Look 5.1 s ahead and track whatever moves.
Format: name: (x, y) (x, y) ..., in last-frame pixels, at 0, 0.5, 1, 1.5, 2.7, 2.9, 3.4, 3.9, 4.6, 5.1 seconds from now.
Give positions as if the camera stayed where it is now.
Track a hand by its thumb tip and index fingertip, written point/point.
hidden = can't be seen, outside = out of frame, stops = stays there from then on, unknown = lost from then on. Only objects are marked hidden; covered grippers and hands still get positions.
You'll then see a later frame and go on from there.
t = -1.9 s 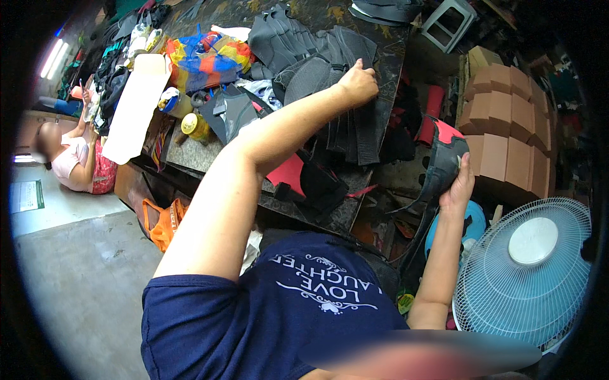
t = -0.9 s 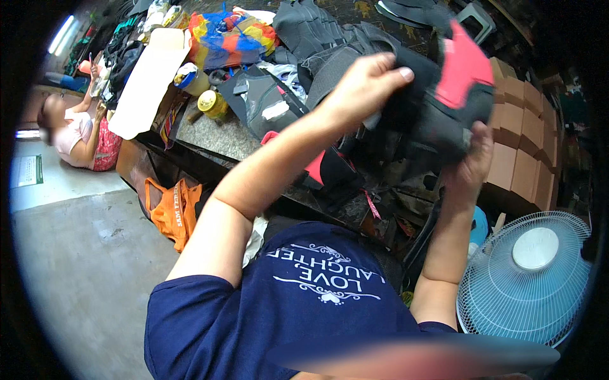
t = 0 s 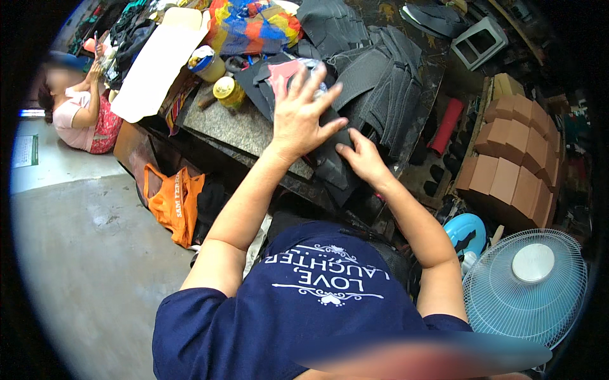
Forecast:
black shoe upper with pink panel: (319, 138) (312, 105) (312, 105) (312, 105) (312, 105) (312, 105) (312, 105) (312, 105) hidden hidden
dark gray shoe upper: hidden (330, 14) (335, 12) (458, 93) (476, 181) (487, 174) (460, 136) (415, 101) (311, 123) (306, 108)
black fabric lining strip: hidden hidden hidden hidden (393, 107) (439, 76) (407, 122) (405, 140) hidden hidden
left hand: (333, 117)/(323, 86) (350, 64)/(332, 41) (331, 17)/outside (431, 72)/(438, 62) (408, 79)/(418, 81) (425, 36)/(430, 31) (420, 74)/(424, 84) (423, 84)/(410, 54) (323, 110)/(319, 96) (312, 109)/(312, 90)
right hand: (336, 147)/(338, 138) (391, 153)/(393, 138) (405, 167)/(404, 154) (464, 113)/(460, 102) (496, 180)/(486, 171) (508, 182)/(498, 164) (485, 116)/(475, 100) (439, 132)/(427, 106) (333, 160)/(337, 126) (315, 185)/(303, 158)

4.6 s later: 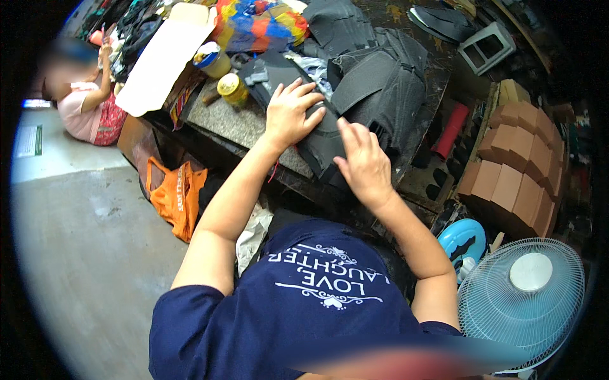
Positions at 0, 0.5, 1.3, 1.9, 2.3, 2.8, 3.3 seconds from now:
dark gray shoe upper: (312, 123) (309, 107) (324, 95) stops
black shoe upper with two red panels: hidden (340, 18) (348, 16) (462, 116) (472, 169) (469, 168) (455, 123)
black fabric lining strip: hidden hidden hidden hidden (398, 107) (393, 116) (402, 62)
left hand: (326, 110)/(323, 95) (315, 108)/(316, 90) (339, 11)/outside (465, 94)/(466, 101) (393, 86)/(406, 85) (418, 100)/(413, 82) (413, 43)/(401, 45)
right hand: (335, 160)/(339, 126) (316, 184)/(305, 157) (372, 196)/(378, 158) (470, 116)/(470, 104) (484, 162)/(485, 152) (477, 161)/(482, 148) (464, 110)/(464, 100)

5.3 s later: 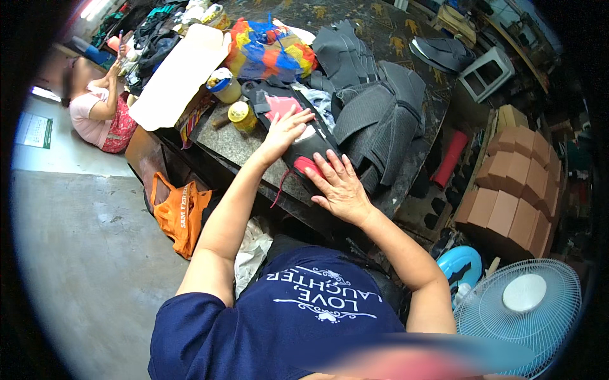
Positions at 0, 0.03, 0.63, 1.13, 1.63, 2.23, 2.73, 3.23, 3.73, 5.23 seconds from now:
black shoe upper with two red panels: (304, 142) (305, 142) (318, 150) (318, 150) (318, 150) (318, 150) (318, 150) (318, 150) hidden hidden
black shoe upper with pink panel: (340, 49) (340, 49) (350, 48) (446, 101) (459, 186) (467, 187) (441, 140) (370, 122) (314, 145) (303, 139)
dark gray shoe upper: hidden hidden hidden hidden hidden hidden hidden hidden (341, 57) (342, 21)
black fabric lining strip: hidden hidden hidden hidden (394, 135) (425, 94) (415, 171) (355, 166) hidden hidden
left hand: (312, 128)/(314, 115) (308, 122)/(311, 113) (349, 52)/(321, 37) (442, 87)/(443, 78) (383, 120)/(399, 121) (414, 91)/(404, 87) (435, 133)/(432, 130) (325, 95)/(334, 90) (314, 128)/(301, 103) (321, 19)/(320, 6)
right hand: (313, 200)/(306, 168) (313, 200)/(307, 168) (332, 198)/(331, 166) (457, 125)/(450, 109) (465, 181)/(467, 173) (474, 181)/(480, 167) (446, 142)/(451, 134) (389, 166)/(387, 149) (335, 166)/(339, 156) (327, 212)/(323, 168)

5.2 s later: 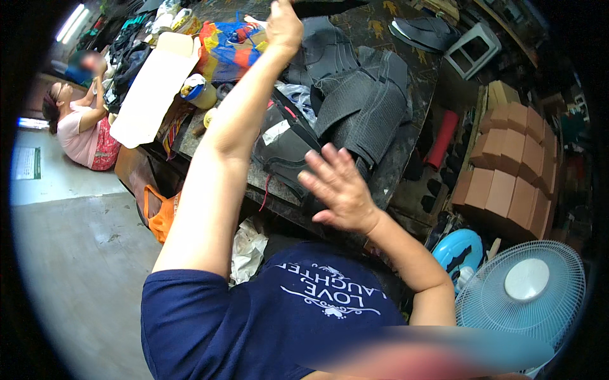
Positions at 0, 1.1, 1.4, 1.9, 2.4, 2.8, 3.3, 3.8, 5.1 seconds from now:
dark gray shoe upper: (314, 9) (441, 182) (443, 188) (480, 190) (393, 146) (365, 146) (279, 146) (292, 145) (293, 168)
black shoe upper with pink panel: hidden hidden hidden hidden hidden hidden hidden (320, 45) (447, 123)
black fabric lining strip: hidden (377, 133) (375, 117) (449, 105) (355, 176) (354, 191) (299, 123) (305, 128) hidden
left hand: (291, 10)/outside (410, 111)/(406, 90) (388, 89)/(375, 76) (422, 107)/(424, 97) (367, 125)/(368, 115) (359, 126)/(360, 113) (231, 121)/(204, 113) (304, 143)/(297, 122) (436, 117)/(441, 105)
right hand: (313, 215)/(304, 169) (445, 174)/(438, 170) (447, 178)/(441, 174) (489, 169)/(479, 170) (405, 121)/(405, 121) (391, 121)/(392, 123) (315, 164)/(314, 151) (322, 179)/(332, 154) (455, 131)/(449, 118)

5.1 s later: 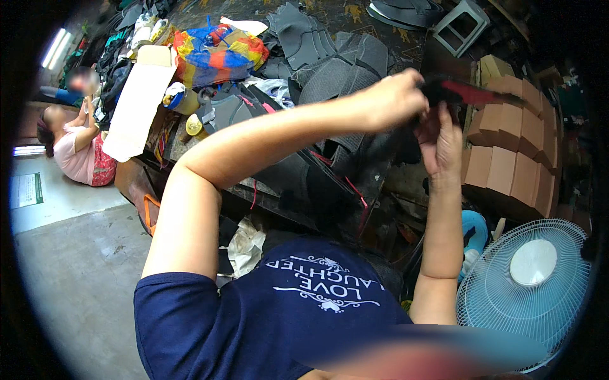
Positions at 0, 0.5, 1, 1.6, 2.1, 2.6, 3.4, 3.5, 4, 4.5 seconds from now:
black shoe upper with pink panel: (430, 100) (443, 157) (433, 126) (374, 153) (263, 157) (271, 150) (267, 144) (268, 143) (257, 159) (257, 159)
black shoe upper with pink panel: hidden hidden hidden hidden hidden (288, 25) (288, 25) (288, 25) outside (437, 123)
black fabric lining strip: hidden (359, 101) (397, 137) (360, 184) (274, 122) (280, 121) (280, 118) (282, 118) hidden hidden
left hand: (417, 94)/(422, 81) (352, 73)/(370, 78) (421, 84)/(411, 101) (348, 107)/(371, 111) (228, 129)/(175, 117) (284, 132)/(271, 109) (306, 64)/(295, 41) (321, 47)/(303, 23) outside (392, 70)/(378, 71)
right hand: (441, 107)/(434, 94) (460, 146)/(454, 137) (441, 108)/(451, 98) (424, 144)/(432, 80) (290, 155)/(292, 135) (303, 182)/(293, 156) (292, 210)/(277, 185) (295, 213)/(278, 186) (329, 168)/(325, 135) (435, 121)/(435, 114)

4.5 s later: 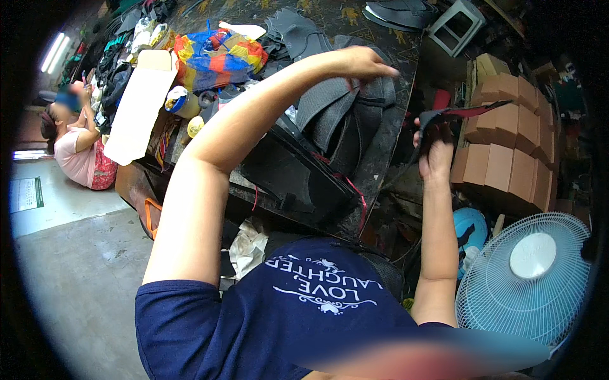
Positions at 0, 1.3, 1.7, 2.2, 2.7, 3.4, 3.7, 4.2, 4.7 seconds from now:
black shoe upper with pink panel: (433, 122) (384, 134) (336, 152) (262, 163) (267, 150) (263, 148) (261, 150) (266, 159) (266, 159)
dark gray shoe upper: hidden hidden hidden hidden (291, 37) (291, 37) (291, 37) (291, 27) (300, 26)
black fabric lining strip: (333, 109) (348, 144) (342, 167) (292, 127) (294, 130) (294, 126) (294, 129) hidden hidden
left hand: (389, 71)/(374, 72) (365, 97)/(367, 92) (315, 98)/(315, 90) (249, 133)/(221, 108) (285, 132)/(279, 116) (263, 116)/(271, 101) (265, 115)/(265, 99) (327, 50)/(316, 26) (300, 16)/outside
right hand: (431, 120)/(432, 113) (405, 95)/(414, 83) (384, 109)/(360, 100) (303, 162)/(302, 129) (312, 179)/(306, 156) (296, 198)/(282, 180) (301, 218)/(286, 187) (320, 219)/(312, 187) (358, 186)/(356, 147)

